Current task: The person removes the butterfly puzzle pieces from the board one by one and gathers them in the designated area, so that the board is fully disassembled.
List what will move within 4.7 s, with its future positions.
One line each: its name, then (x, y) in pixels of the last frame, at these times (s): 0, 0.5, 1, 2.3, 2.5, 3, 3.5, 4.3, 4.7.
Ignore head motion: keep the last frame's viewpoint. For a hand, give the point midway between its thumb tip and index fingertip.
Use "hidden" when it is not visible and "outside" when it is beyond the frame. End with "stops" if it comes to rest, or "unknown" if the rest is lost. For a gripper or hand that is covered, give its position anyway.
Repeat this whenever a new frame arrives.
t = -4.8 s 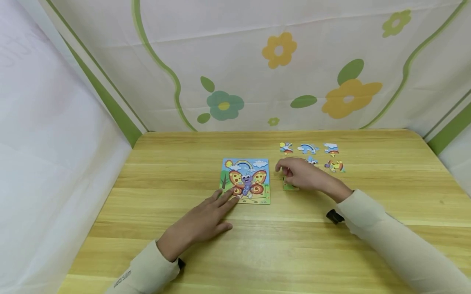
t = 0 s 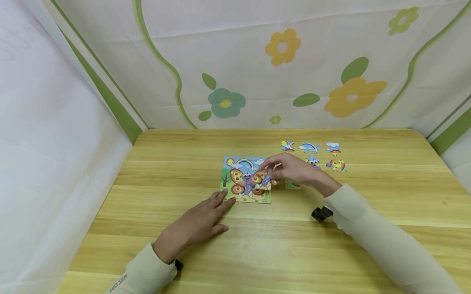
puzzle piece with purple butterfly body: hidden (300, 175) (318, 180) (318, 182) stops

